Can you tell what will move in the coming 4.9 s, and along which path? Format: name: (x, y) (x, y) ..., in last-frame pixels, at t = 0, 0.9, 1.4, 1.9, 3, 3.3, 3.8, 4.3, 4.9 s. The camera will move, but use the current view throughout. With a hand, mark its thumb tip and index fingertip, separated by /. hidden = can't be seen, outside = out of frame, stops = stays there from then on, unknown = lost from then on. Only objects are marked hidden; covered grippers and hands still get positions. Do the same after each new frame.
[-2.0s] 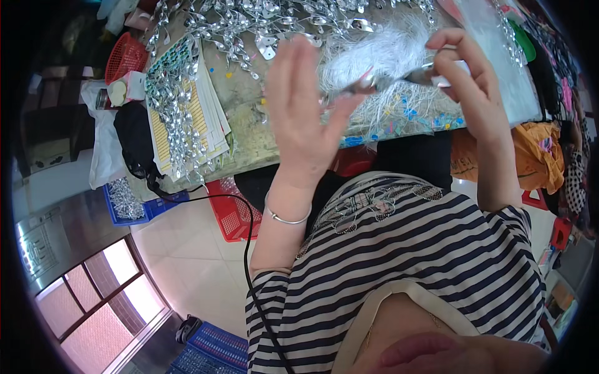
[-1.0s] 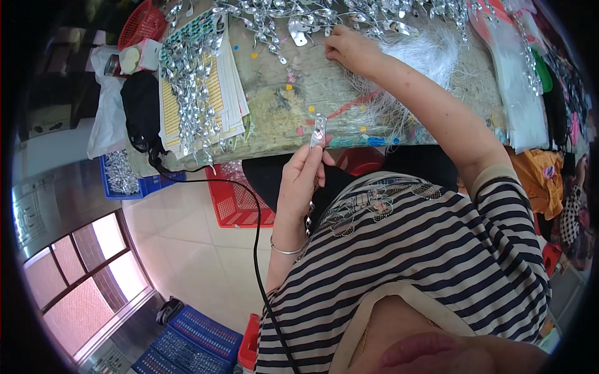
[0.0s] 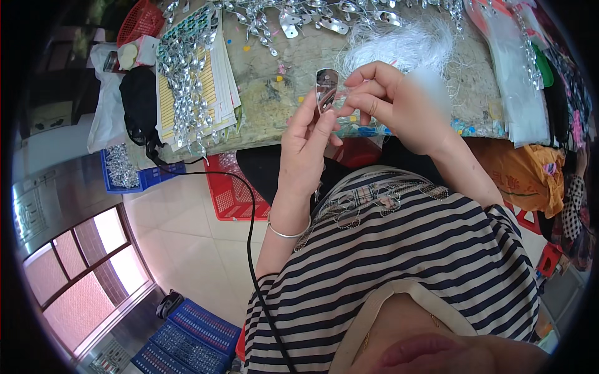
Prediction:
silver spiral ornament: (326, 95) (324, 102) (329, 102) (329, 105) (336, 122) (337, 126) (339, 134) (314, 160) (292, 184)
thin silver thread: (341, 95) (337, 98) (342, 95) (343, 94) (348, 92) hidden hidden hidden (329, 148)
left hand: (331, 115)/(323, 87) (340, 126)/(319, 87) (343, 131)/(327, 91) (343, 131)/(327, 93) (343, 138)/(338, 99) (344, 142)/(342, 104) (342, 146)/(343, 122) (338, 150)/(338, 140) (293, 171)/(294, 167)
right hand: (355, 98)/(347, 85) (351, 101)/(353, 104) (350, 100)/(354, 106) (351, 97)/(355, 105) (358, 92)/(349, 84) (352, 99)/(345, 92) (340, 113)/(334, 116) (328, 138)/(326, 143) (406, 99)/(404, 99)

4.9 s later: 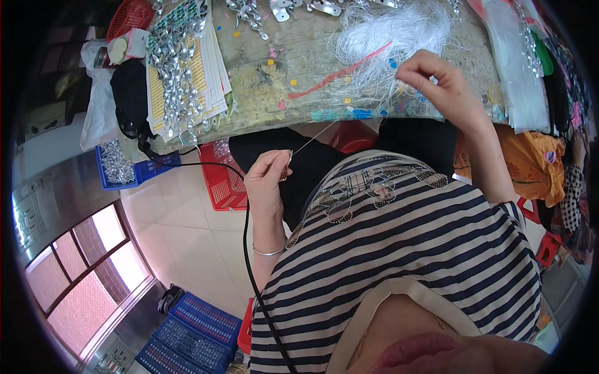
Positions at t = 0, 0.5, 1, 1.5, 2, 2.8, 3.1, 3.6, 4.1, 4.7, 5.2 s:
silver spiral ornament: (285, 170) (259, 193) (260, 195) stops
thin silver thread: (323, 131) (327, 100) (337, 97) (338, 108) (341, 110) (338, 115) (338, 114) (337, 111) (336, 108) (340, 110) (340, 117)
left hand: (286, 156)/(287, 153) (320, 111)/(325, 104) (322, 117)/(325, 112) (330, 122)/(333, 117) (335, 125)/(340, 119) (337, 124)/(342, 118) (339, 128)/(343, 123) (339, 130)/(342, 125) (330, 117)/(331, 110) (328, 122)/(331, 115) (332, 127)/(335, 121)
right hand: (404, 79)/(401, 80) (342, 99)/(338, 95) (355, 79)/(352, 83) (339, 95)/(332, 96) (337, 89)/(328, 93) (336, 109)/(329, 105) (339, 120)/(335, 115) (339, 113)/(337, 108) (343, 99)/(341, 100) (349, 96)/(334, 91) (349, 121)/(337, 112)

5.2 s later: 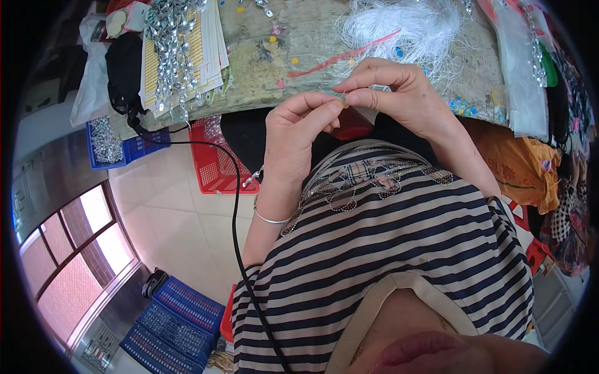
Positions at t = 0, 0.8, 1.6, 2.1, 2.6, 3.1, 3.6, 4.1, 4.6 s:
thin silver thread: (343, 96) (344, 95) (344, 102) (347, 98) (344, 84) (330, 90) (340, 93) (335, 90) (335, 91)
right hand: (353, 101)/(341, 90) (356, 94)/(347, 91) (356, 103)/(345, 94) (362, 93)/(364, 87) (370, 81)/(362, 92) (348, 109)/(348, 105) (345, 88)/(347, 88) (357, 87)/(350, 80) (355, 98)/(349, 87)

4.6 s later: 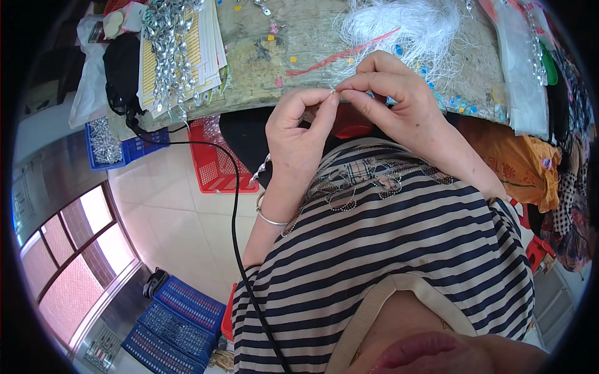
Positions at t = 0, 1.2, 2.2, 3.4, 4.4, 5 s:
silver spiral ornament: (261, 168) (261, 174) (259, 179) (197, 24) hidden hidden
silver spiral ornament: hidden hidden hidden outside outside (382, 32)
left hand: (333, 100)/(331, 96) (334, 100)/(336, 94) (338, 100)/(339, 94) (213, 80)/(207, 67) (233, 72)/(221, 55) (361, 64)/(350, 23)
right hand: (355, 97)/(348, 86) (352, 94)/(346, 89) (345, 82)/(339, 84) (391, 26)/(374, 22) outside (404, 20)/(398, 33)

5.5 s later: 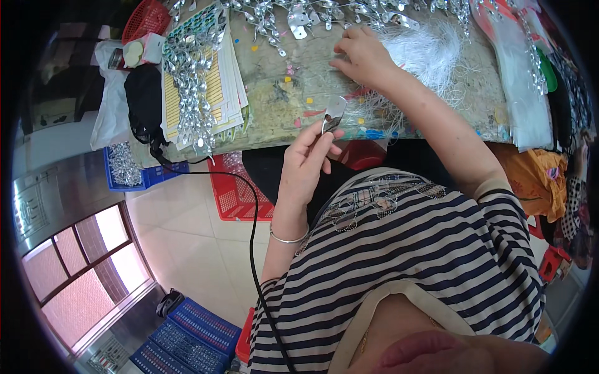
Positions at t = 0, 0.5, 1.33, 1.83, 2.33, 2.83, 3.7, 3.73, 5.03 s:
silver spiral ornament: (330, 122) (307, 123) (315, 117) (297, 113) (320, 97) (329, 102) (343, 111) (343, 111) hidden
thin silver thread: hidden hidden (337, 112) (334, 110) (337, 89) (338, 87) (354, 100) (355, 100) (340, 128)
left hand: (327, 135)/(330, 119) (310, 136)/(317, 126) (341, 118)/(339, 105) (324, 112)/(322, 109) (325, 115)/(325, 95) (336, 121)/(321, 91) (340, 130)/(336, 100) (340, 131)/(338, 102) (310, 153)/(311, 144)
right hand: (337, 59)/(338, 51) (344, 34)/(344, 35) (345, 98)/(332, 89) (345, 111)/(338, 107) (355, 98)/(352, 97) (357, 97)/(358, 98) (350, 112)/(353, 102) (351, 112)/(354, 102) (374, 111)/(371, 106)

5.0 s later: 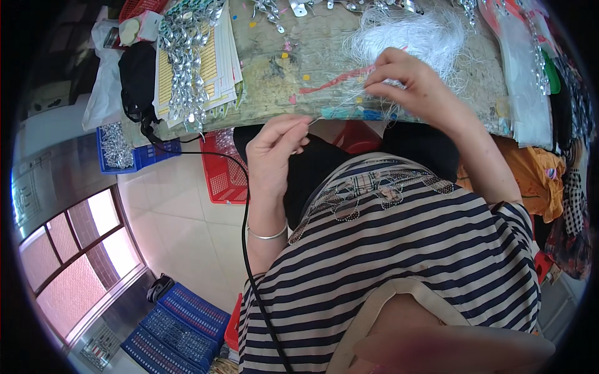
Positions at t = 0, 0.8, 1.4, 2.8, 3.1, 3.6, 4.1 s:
thin silver thread: (337, 106) (342, 101) (348, 99) (349, 101) stops
left hand: (304, 130)/(305, 121) (332, 111)/(337, 105) (335, 118)/(340, 114) (339, 112)/(342, 105) (341, 113)/(346, 108) (340, 112)/(344, 104) (336, 113)/(341, 106)
right hand: (373, 89)/(370, 85) (353, 96)/(353, 91) (359, 83)/(355, 85) (367, 91)/(352, 93) (359, 96)/(350, 98) (356, 99)/(352, 100) (363, 101)/(347, 99)

